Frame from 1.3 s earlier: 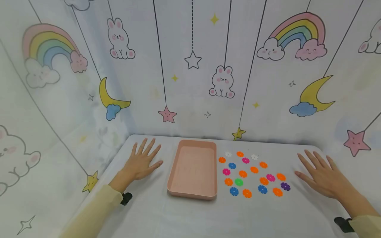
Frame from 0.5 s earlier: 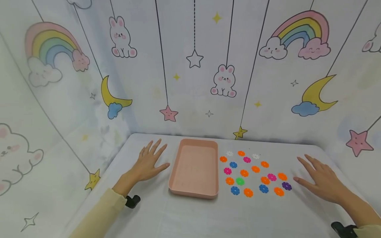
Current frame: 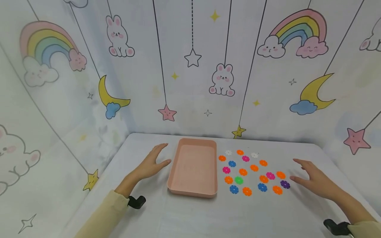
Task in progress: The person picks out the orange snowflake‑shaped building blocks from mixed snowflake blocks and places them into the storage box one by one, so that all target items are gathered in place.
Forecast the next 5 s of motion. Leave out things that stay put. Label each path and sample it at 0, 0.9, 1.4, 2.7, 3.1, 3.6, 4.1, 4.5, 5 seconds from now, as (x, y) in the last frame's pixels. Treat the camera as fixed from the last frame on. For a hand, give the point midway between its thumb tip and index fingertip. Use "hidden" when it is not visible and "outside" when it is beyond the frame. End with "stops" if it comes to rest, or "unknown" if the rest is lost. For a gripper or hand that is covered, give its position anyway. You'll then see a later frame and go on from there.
orange snowflake block: (281, 175) (281, 175) (281, 174) (277, 170) (267, 168) (252, 168) (239, 169) (227, 166) (210, 167)
left hand: (170, 153) (171, 158) (171, 161) (175, 164) stops
right hand: (294, 170) (285, 176) (283, 176) (280, 171) (271, 169) (256, 168) (243, 168) (230, 166) (213, 167)

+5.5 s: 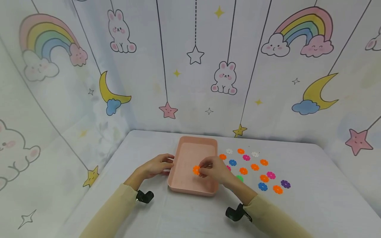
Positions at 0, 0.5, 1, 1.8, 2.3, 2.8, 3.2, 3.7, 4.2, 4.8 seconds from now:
orange snowflake block: (197, 171) (184, 174) (179, 176) stops
right hand: (200, 169) (187, 174) (181, 177) (182, 177) (193, 174) (213, 174) (235, 169) (259, 157) (267, 159) (268, 163)

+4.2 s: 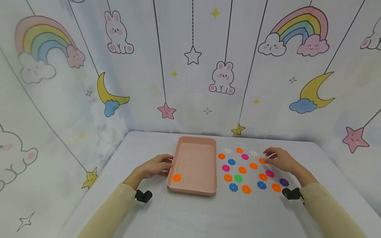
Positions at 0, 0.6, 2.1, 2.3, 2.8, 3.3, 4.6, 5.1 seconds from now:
orange snowflake block: (263, 161) (262, 161) (262, 161) (261, 160) (256, 161) (248, 162) (225, 166) (215, 169)
right hand: (265, 158) (267, 162) (266, 161) (265, 161) (259, 162) (251, 162) (228, 167) (218, 170)

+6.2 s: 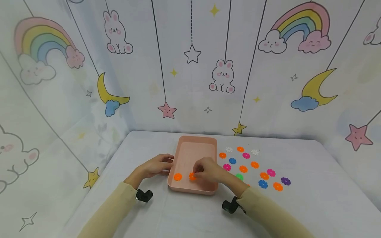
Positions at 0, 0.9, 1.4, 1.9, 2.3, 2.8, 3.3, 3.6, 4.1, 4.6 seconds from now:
right hand: (195, 176) (191, 178) (193, 177) (207, 173) (228, 168) (254, 161) (259, 164) stops

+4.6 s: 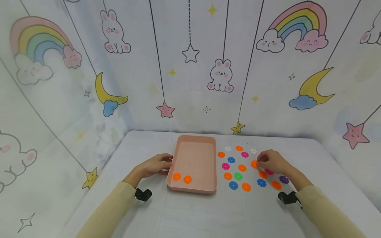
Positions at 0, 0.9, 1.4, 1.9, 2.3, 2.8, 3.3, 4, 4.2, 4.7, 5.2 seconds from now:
orange snowflake block: (255, 164) (241, 163) (226, 164) (210, 168) (202, 172) (198, 177) stops
right hand: (259, 164) (243, 163) (230, 164) (213, 168) (205, 172) (199, 177) (199, 179) (200, 177) (203, 175) (226, 167) (258, 168)

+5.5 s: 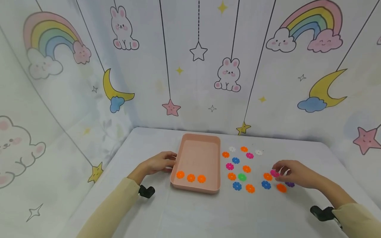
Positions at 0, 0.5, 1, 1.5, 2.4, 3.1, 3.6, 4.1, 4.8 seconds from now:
orange snowflake block: (282, 188) (282, 188) (281, 188) (282, 188) (272, 179) (250, 170) (232, 169) (217, 167) (202, 168)
right hand: (276, 177) (283, 186) (283, 187) (284, 188) (274, 178) (252, 169) (236, 168) (220, 168) (205, 167)

